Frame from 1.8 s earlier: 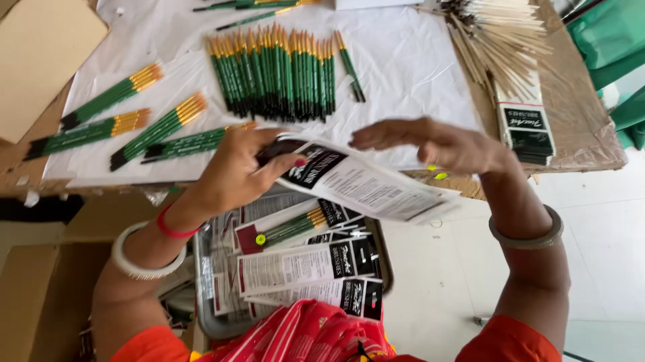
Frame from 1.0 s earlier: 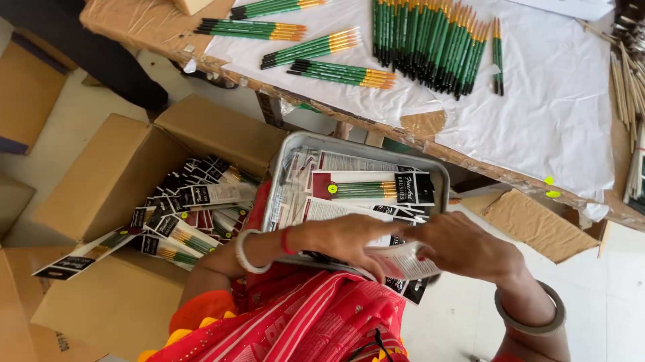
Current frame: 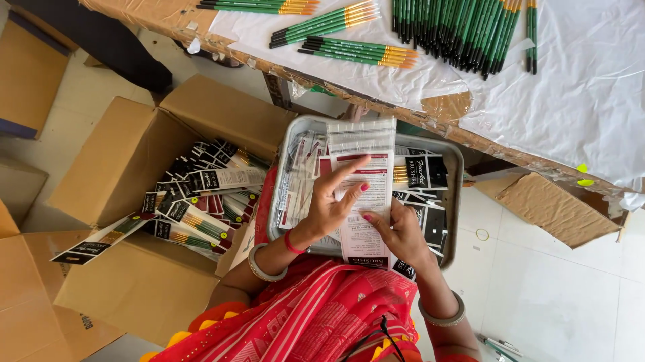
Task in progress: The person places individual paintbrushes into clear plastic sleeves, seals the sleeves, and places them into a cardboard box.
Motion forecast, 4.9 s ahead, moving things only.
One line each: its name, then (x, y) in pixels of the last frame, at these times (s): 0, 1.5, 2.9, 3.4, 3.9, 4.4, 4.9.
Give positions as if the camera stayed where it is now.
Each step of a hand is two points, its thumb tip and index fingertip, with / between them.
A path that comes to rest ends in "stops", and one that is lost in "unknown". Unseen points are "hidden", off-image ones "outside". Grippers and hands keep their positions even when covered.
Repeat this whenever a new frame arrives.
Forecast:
bunch of green paintbrushes: (358, 51) (465, 35) (428, 144) (428, 145) (415, 154) hidden hidden
clear printed brush sleeve: (365, 196) (361, 201) (429, 138) (433, 139) (415, 142) (410, 156) (380, 192)
left hand: (364, 185)/(368, 162) (351, 207)/(349, 196) (399, 155)/(398, 150) (407, 160)/(401, 155) (403, 164)/(389, 159) (399, 181)/(398, 144) (367, 177)/(389, 150)
right hand: (368, 214)/(370, 205) (422, 28)/(439, 37) (438, 160)/(438, 141) (443, 161)/(457, 134) (438, 181)/(465, 157) (414, 194)/(416, 175) (405, 189)/(403, 178)

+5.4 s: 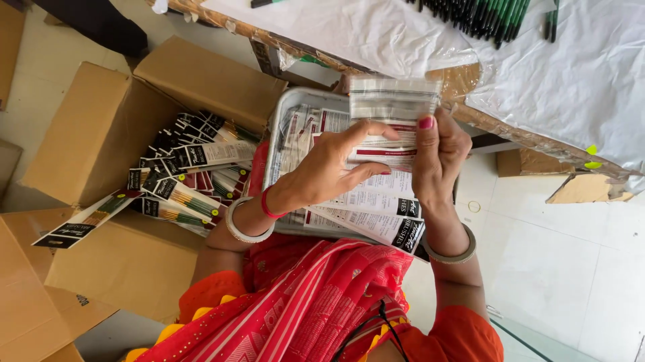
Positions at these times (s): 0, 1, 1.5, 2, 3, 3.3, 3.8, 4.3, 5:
bunch of green paintbrushes: hidden outside outside (595, 46) (403, 125) hidden hidden hidden hidden
clear printed brush sleeve: (391, 131) (330, 162) (330, 163) (362, 130) (393, 88) (405, 92) (390, 150) (341, 188) (341, 188)
clear printed brush sleeve: hidden hidden hidden hidden hidden hidden hidden (356, 99) (328, 142)
left hand: (389, 172)/(397, 133) (309, 151)/(310, 144) (314, 155)/(314, 151) (361, 132)/(371, 103) (388, 129)/(371, 122) (396, 131)/(381, 128) (353, 97)/(351, 44) (353, 117)/(357, 78) (334, 177)/(333, 159)
right hand: (432, 119)/(416, 132) outside (329, 14)/(328, 2) (550, 43)/(474, 91) (371, 155)/(378, 122) (378, 162)/(382, 129) (393, 157)/(386, 147) (387, 153)/(396, 100) (347, 130)/(354, 142)

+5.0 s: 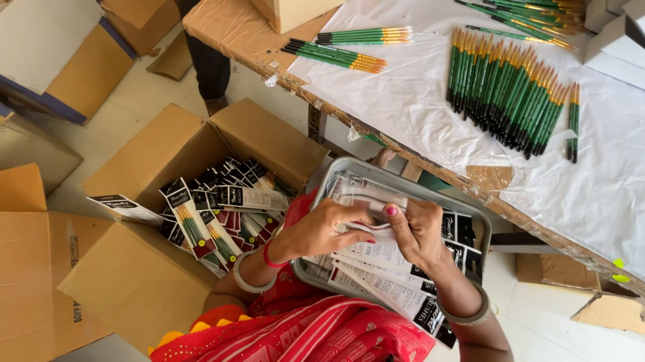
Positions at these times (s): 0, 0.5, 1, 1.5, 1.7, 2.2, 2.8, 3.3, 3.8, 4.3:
bunch of green paintbrushes: (334, 55) (327, 54) (331, 64) (494, 127) (562, 205) (464, 175) (425, 181) hidden hidden hidden
clear printed brush sleeve: (371, 213) (374, 222) (374, 212) (370, 185) (406, 181) (419, 184) (413, 173) (422, 170) (407, 216) (397, 204)
left hand: (371, 244)/(373, 228) (364, 250)/(367, 240) (367, 243)/(371, 234) (370, 220)/(372, 203) (394, 203)/(410, 185) (419, 195)/(418, 189) (403, 186)/(415, 176) (414, 192)/(412, 187) (398, 191)/(401, 144) (379, 181)/(380, 141)
right hand: (390, 206)/(392, 217) (350, 72)/(359, 49) (336, 68)/(337, 62) (495, 105)/(478, 136) (539, 188)/(494, 205) (471, 129)/(449, 125) (432, 208)/(457, 165) (454, 219)/(491, 197) (393, 240)/(396, 225) (413, 235)/(419, 226)

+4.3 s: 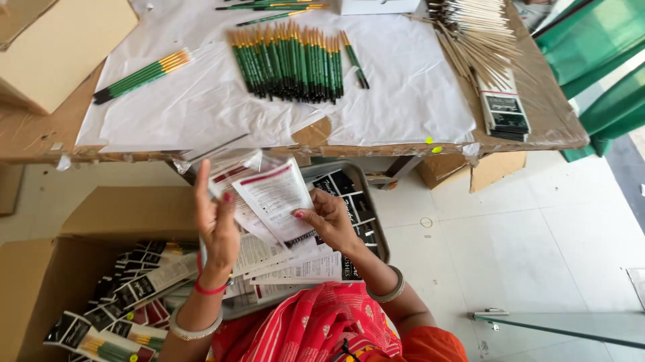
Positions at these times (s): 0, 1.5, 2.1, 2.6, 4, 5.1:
bunch of green paintbrushes: (141, 77) (141, 77) (141, 77) (116, 67) (249, 106) hidden
clear printed brush sleeve: (280, 201) (292, 251) stops
clear printed brush sleeve: (230, 181) (248, 207) (217, 140) (208, 139) (245, 129) (276, 151)
left hand: (226, 195)/(204, 164) (244, 223)/(247, 222) (209, 126)/(203, 121) (203, 132)/(201, 126) (261, 154)/(246, 150) (283, 162)/(272, 165)
right hand: (301, 217)/(302, 207) (288, 229)/(277, 220) (183, 53)/(180, 52) (132, 68)/(124, 62) (256, 40)/(250, 56) (287, 202)/(301, 170)

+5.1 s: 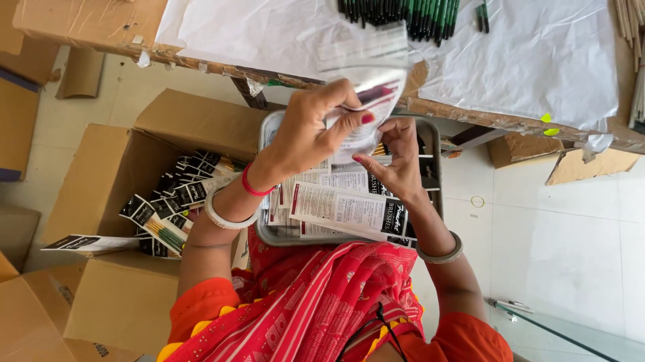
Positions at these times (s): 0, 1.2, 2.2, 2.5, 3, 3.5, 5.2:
clear printed brush sleeve: (365, 101) (357, 203) (379, 204) (379, 204) (379, 204) (346, 207) (419, 217)
clear printed brush sleeve: hidden (321, 111) outside outside outside outside hidden
left hand: (373, 119)/(357, 118) (323, 127)/(354, 109) (623, 116)/(633, 105) outside (536, 169)/(553, 155) (273, 242)/(286, 233) (168, 188)/(149, 181)
right hand: (357, 159)/(382, 125) (383, 173)/(396, 154) outside outside (630, 220)/(638, 210) (368, 254)/(365, 241) (397, 195)/(400, 185)

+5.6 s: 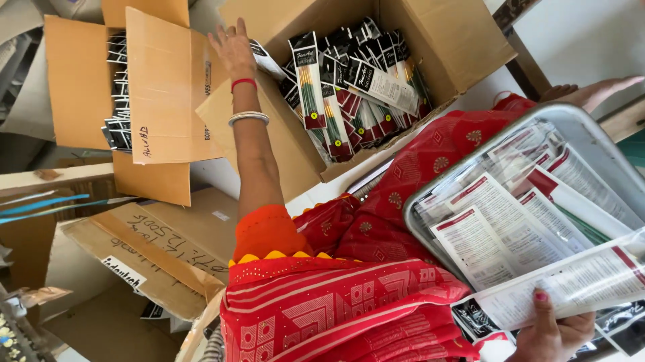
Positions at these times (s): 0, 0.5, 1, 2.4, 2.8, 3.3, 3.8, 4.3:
clear printed brush sleeve: (554, 287) (562, 283) (566, 291) (574, 300) (572, 309) (589, 311) (578, 310) (541, 299)
packaged brush set: (266, 58) (232, 30) (314, 74) (316, 62) stops
packaged brush set: (383, 86) (383, 86) (383, 86) (402, 116) (406, 117) (406, 117) (423, 111) (398, 105)
left hand: (241, 46)/(239, 24) (209, 30)/(203, 25) (334, 76)/(329, 65) (361, 92)/(356, 79) (354, 95)/(367, 73) (376, 121)/(383, 118) (396, 126)/(403, 113) (371, 105)/(377, 102)
right hand: (535, 293)/(568, 277) (542, 292)/(563, 284) (551, 297)/(564, 292) (556, 309)/(568, 307) (558, 318)/(569, 313) (561, 319)/(578, 315) (558, 320)/(575, 315) (537, 313)/(549, 302)

